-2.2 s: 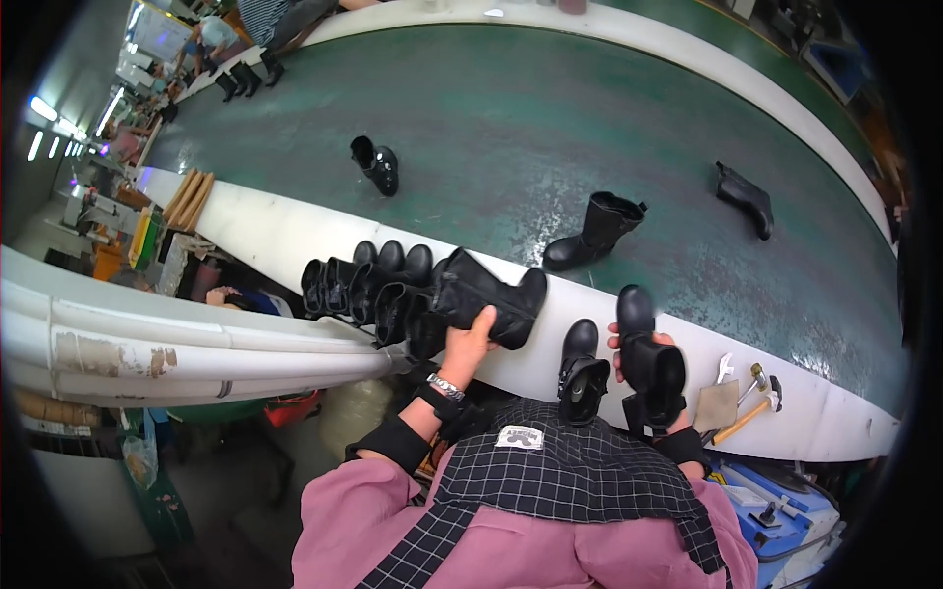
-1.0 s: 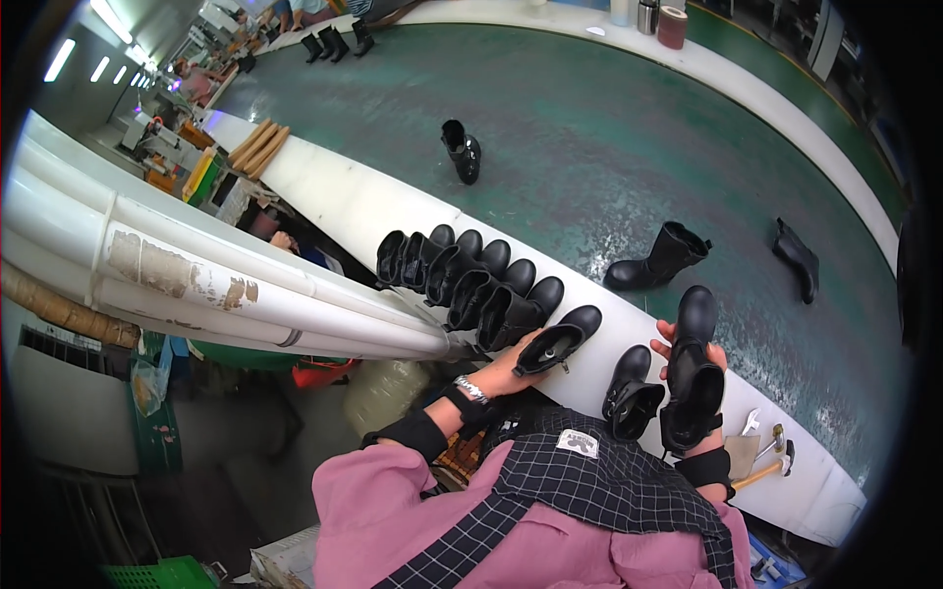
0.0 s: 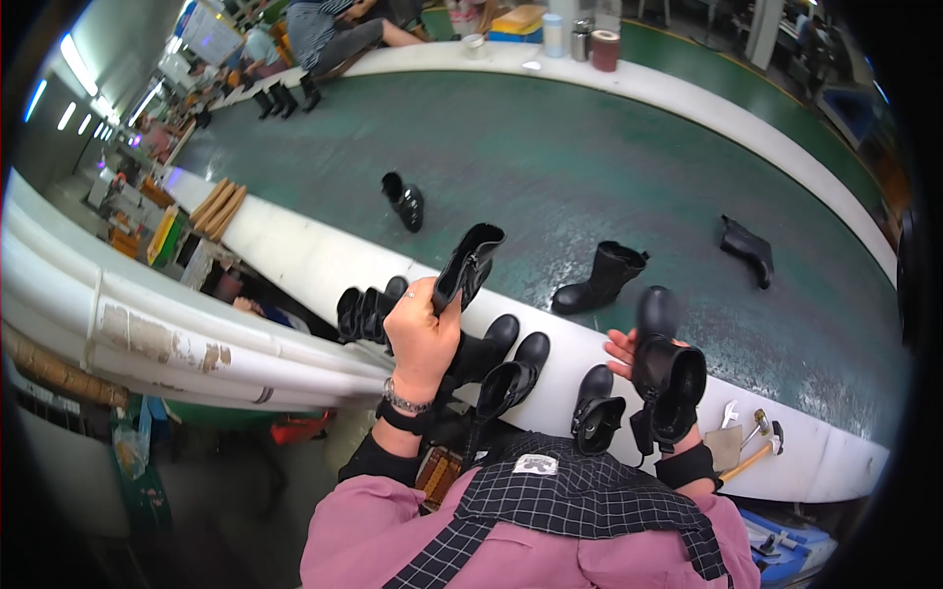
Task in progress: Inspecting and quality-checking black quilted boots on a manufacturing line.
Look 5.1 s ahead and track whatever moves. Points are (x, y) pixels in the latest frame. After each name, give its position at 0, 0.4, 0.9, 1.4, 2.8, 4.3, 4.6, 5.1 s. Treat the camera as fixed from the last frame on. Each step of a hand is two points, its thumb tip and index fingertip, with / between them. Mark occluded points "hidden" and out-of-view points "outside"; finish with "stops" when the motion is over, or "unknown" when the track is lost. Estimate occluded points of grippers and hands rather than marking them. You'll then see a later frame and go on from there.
black quilted boot: (666, 365) (689, 360) (676, 380) (652, 349) (669, 295) (660, 373) (642, 366) (636, 347)
black quilted boot: (466, 272) (700, 308) (704, 371) (647, 357) (622, 274) (633, 352) (643, 331) (650, 296)
left hand: (454, 293)/(445, 289) (579, 355)/(576, 324) (642, 369)/(626, 295) (606, 319)/(618, 302) (566, 302)/(579, 302) (601, 312)/(626, 313) (604, 313)/(594, 280) (605, 340)/(605, 313)
right hand: (673, 338)/(632, 333) (719, 348)/(677, 318) (700, 360)/(660, 336) (678, 334)/(646, 324) (677, 334)/(663, 328) (670, 368)/(640, 346) (677, 355)/(647, 341) (668, 348)/(649, 317)

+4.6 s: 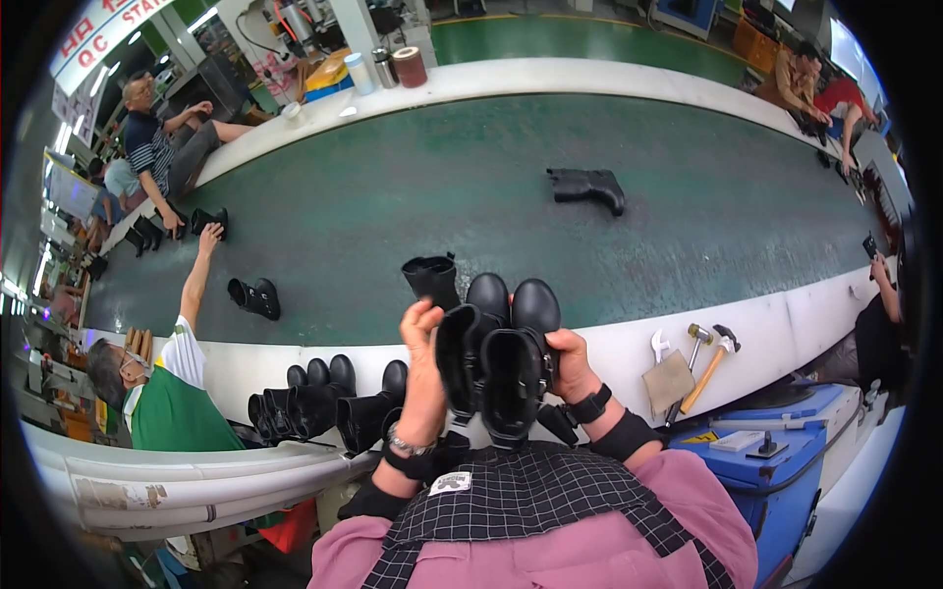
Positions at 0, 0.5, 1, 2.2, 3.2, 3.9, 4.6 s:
black quilted boot: (520, 358) (495, 349) (360, 252) (332, 289) stops
black quilted boot: (470, 342) (461, 309) (326, 243) (297, 301) stops
black quilted boot: (432, 283) (432, 283) (432, 283) (434, 283) (566, 359) (590, 363) (590, 363)
black quilted boot: (588, 188) (588, 188) (588, 188) (582, 182) (700, 302) (692, 397) (613, 427)
left hand: (446, 333)/(429, 305) (449, 361)/(442, 335) (330, 253)/(327, 253) (411, 305)/(405, 283) (546, 370)/(555, 373) (564, 387)/(571, 355) (498, 437)/(490, 405)
right hand: (551, 332)/(514, 333) (533, 333)/(505, 311) (565, 305)/(547, 299) (601, 220)/(623, 212) (707, 298)/(696, 284) (651, 303)/(616, 318) (560, 327)/(527, 360)

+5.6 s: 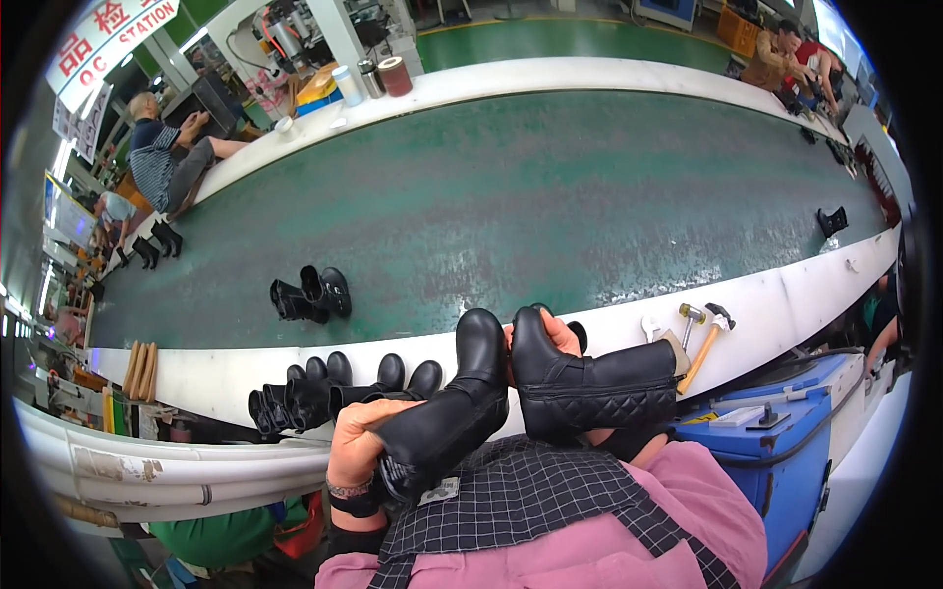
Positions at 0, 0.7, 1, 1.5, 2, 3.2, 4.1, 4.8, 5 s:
black quilted boot: (589, 383) (579, 381) (564, 380) (517, 378) (530, 432) (499, 267) (495, 274) stops
black quilted boot: (446, 408) (486, 429) (480, 427) (462, 407) (465, 415) (414, 283) (412, 291) stops
left hand: (393, 424)/(414, 401) (466, 396)/(469, 344) (453, 401)/(474, 348) (427, 386)/(455, 349) (433, 386)/(462, 355) (397, 329)/(414, 318) (400, 335)/(412, 320) stops
right hand: (549, 313)/(508, 327) (526, 313)/(499, 329) (521, 298)/(499, 308) (482, 309)/(483, 299) (526, 387)/(482, 355) (545, 299)/(520, 299) (537, 306)/(514, 304) stops

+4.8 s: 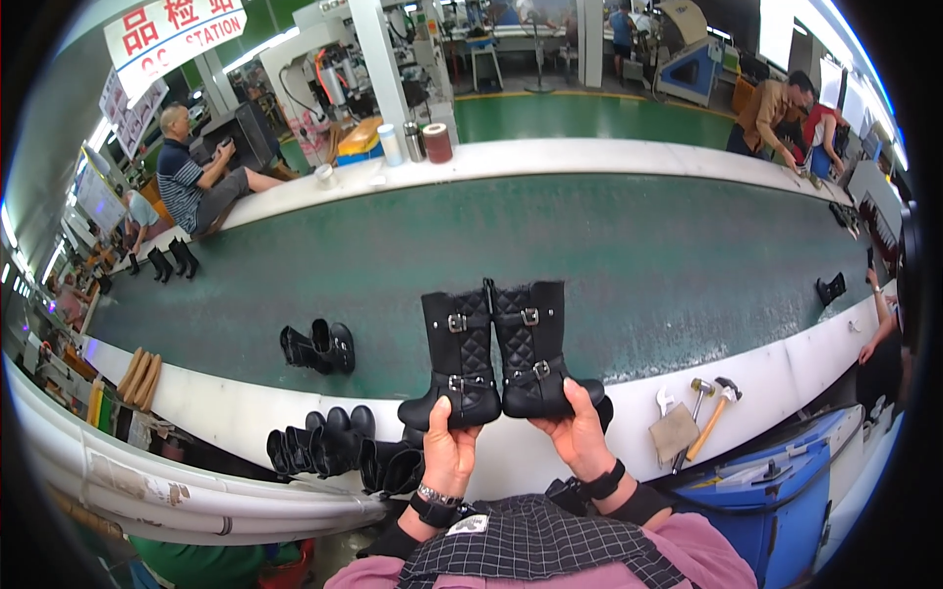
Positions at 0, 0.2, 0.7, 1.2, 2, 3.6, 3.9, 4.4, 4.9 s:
black quilted boot: (532, 350) (530, 352) (532, 350) (531, 349) (535, 351) (575, 327) (605, 326) (568, 334) (570, 327)
black quilted boot: (457, 359) (456, 359) (460, 359) (461, 357) (489, 359) (501, 389) (501, 410) (512, 408) (512, 408)
left hand: (442, 400)/(452, 389) (442, 399)/(451, 389) (444, 396)/(454, 388) (442, 393)/(452, 384) (463, 388)/(502, 391) (470, 404)/(487, 409) (479, 416)/(471, 413) (571, 429)/(585, 355) (575, 384)/(578, 377)
right hand: (571, 381)/(549, 379) (570, 382)/(548, 380) (570, 380)/(549, 381) (570, 375)/(547, 377) (564, 376)/(522, 395) (604, 355)/(554, 382) (622, 356)/(590, 373) (609, 353)/(568, 390) (595, 389)/(603, 437)

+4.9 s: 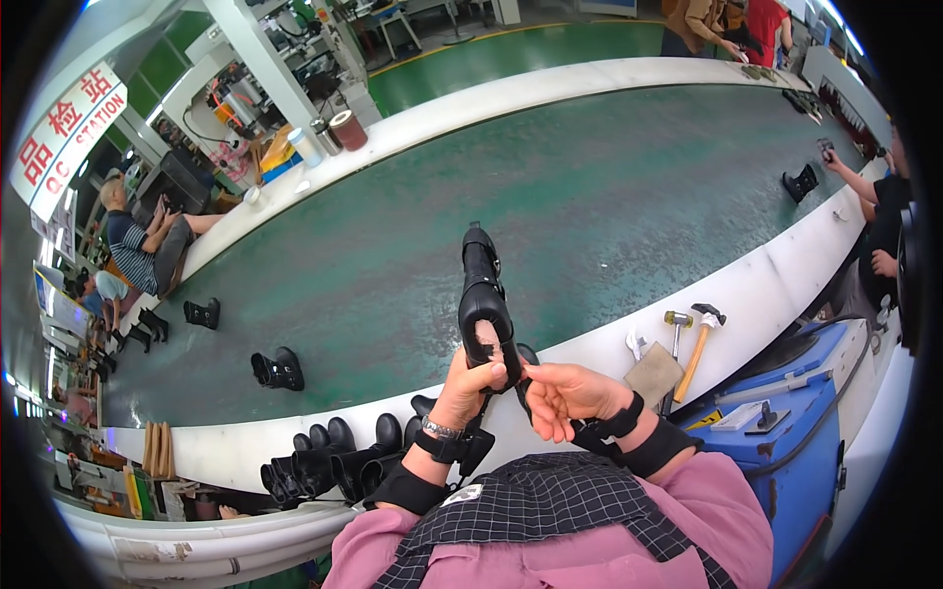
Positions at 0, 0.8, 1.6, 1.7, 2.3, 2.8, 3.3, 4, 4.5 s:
black quilted boot: (485, 305) (453, 216) (464, 199) (465, 201) (459, 207) (464, 271) (459, 302) (456, 294) (441, 253)
beige square pad: (654, 374) (654, 374) (654, 374) (654, 374) (654, 374) (654, 374) (649, 374) (685, 328) (680, 331)
left hand: (501, 369)/(511, 355) (501, 280)/(487, 226) (500, 279)/(478, 214) (500, 281)/(480, 217) (499, 302)/(483, 237) (482, 353)/(485, 317) (465, 372)/(476, 350) (473, 370)/(463, 327) (478, 327)/(455, 270)
right hand: (531, 366)/(551, 416) (515, 362)/(515, 286) (595, 356)/(589, 343) (595, 358)/(589, 346) (597, 360)/(591, 352) (629, 356)/(636, 351) (644, 371)/(676, 359) (691, 348)/(697, 354) (642, 369)/(658, 358)

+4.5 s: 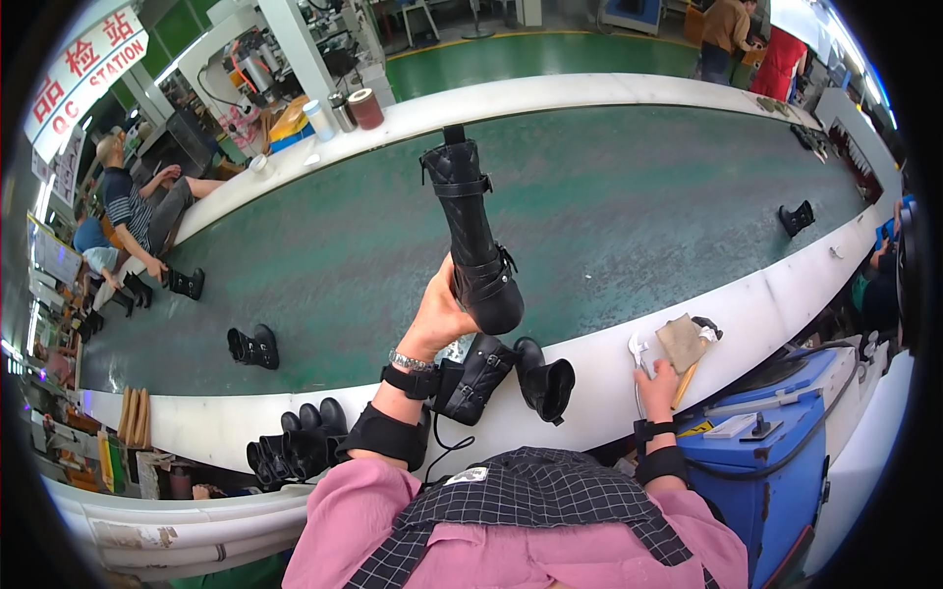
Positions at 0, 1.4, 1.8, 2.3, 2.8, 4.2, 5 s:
black quilted boot: (474, 236) (620, 375) (615, 362) (613, 311) (599, 302) (579, 290) (590, 281)
metal lasting pliers: (641, 361) (705, 413) (772, 371) (777, 341) (765, 308) (648, 326) (668, 302)
left hand: (506, 314)/(485, 255) (615, 425)/(609, 415) (620, 410)/(616, 397) (615, 368)/(605, 352) (602, 358)/(596, 345) (587, 339)/(574, 328) (593, 334)/(576, 325)
right hand: (640, 374)/(656, 365) (664, 442)/(693, 412) (710, 432)/(741, 392) (699, 399)/(763, 367) (734, 345)/(736, 309) (635, 385)/(616, 380) (648, 369)/(634, 367)

